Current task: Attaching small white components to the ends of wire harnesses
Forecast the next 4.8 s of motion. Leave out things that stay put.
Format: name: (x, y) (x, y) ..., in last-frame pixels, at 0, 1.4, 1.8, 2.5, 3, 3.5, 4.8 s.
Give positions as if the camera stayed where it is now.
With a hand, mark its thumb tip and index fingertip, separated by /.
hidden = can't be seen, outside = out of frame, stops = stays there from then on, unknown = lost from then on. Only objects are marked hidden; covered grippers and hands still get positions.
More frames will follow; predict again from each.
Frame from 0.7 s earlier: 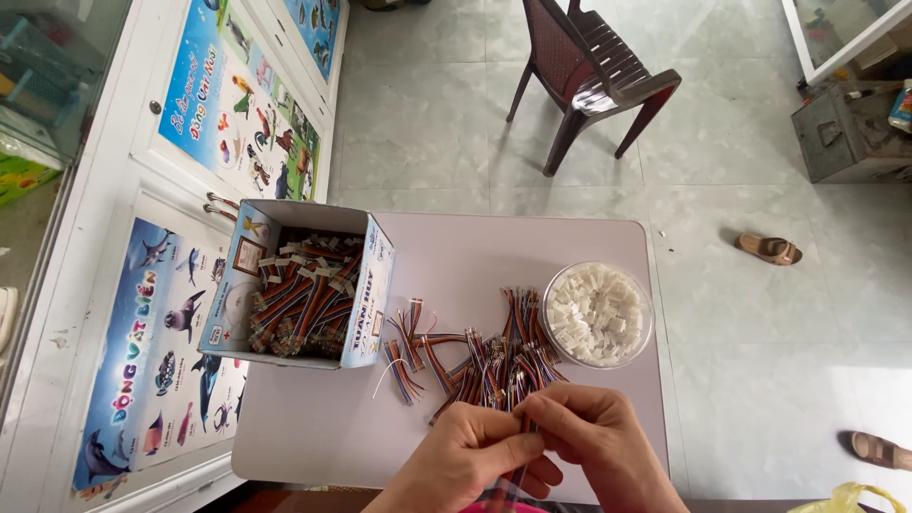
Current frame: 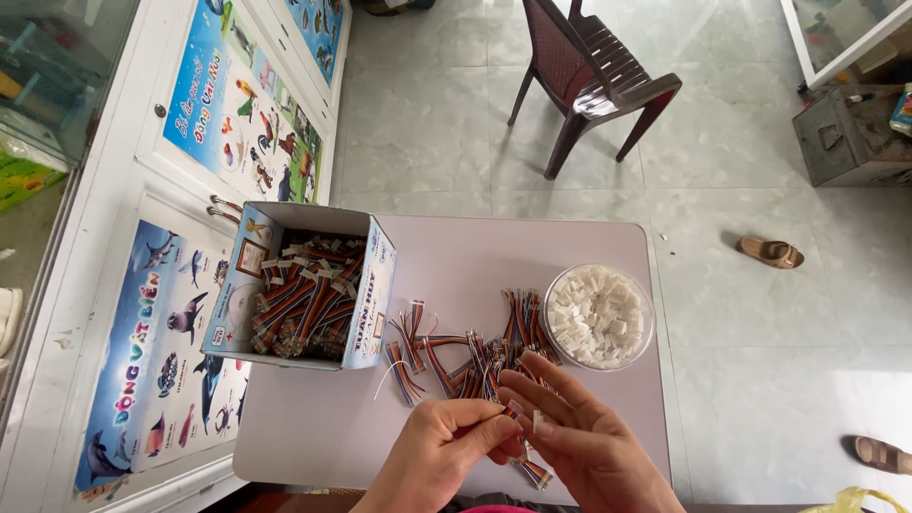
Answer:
multicolored wire harness: (512, 418) (511, 458) (509, 456) (509, 462) (515, 460) (510, 459) (499, 431)
small white connector housing: (539, 419) (533, 443) (528, 444) (528, 453) (531, 453) (526, 451) (509, 429)
left hand: (518, 422)/(519, 450) (521, 471)/(516, 492) (518, 469)/(511, 494) (518, 477)/(506, 500) (525, 475)/(510, 498) (522, 469)/(508, 483) (496, 436)/(479, 470)
right hand: (536, 429)/(526, 359) (537, 456)/(528, 436) (534, 453)/(522, 442) (533, 462)/(520, 453) (538, 463)/(523, 449) (529, 461)/(518, 453) (510, 438)/(507, 432)

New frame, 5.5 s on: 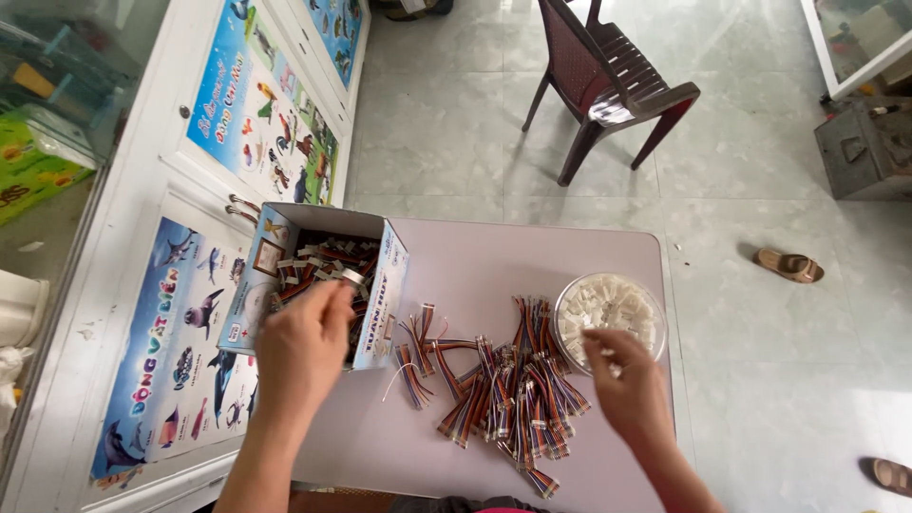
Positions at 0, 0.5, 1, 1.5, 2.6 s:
left hand: (345, 295)/(344, 291) (397, 336)/(367, 305) (427, 346)/(409, 320) (401, 331)/(386, 309) (378, 335)/(352, 311)
right hand: (586, 348)/(581, 336) (572, 317)/(579, 316) (608, 320)/(614, 332) (591, 318)/(596, 345) (614, 302)/(604, 299)

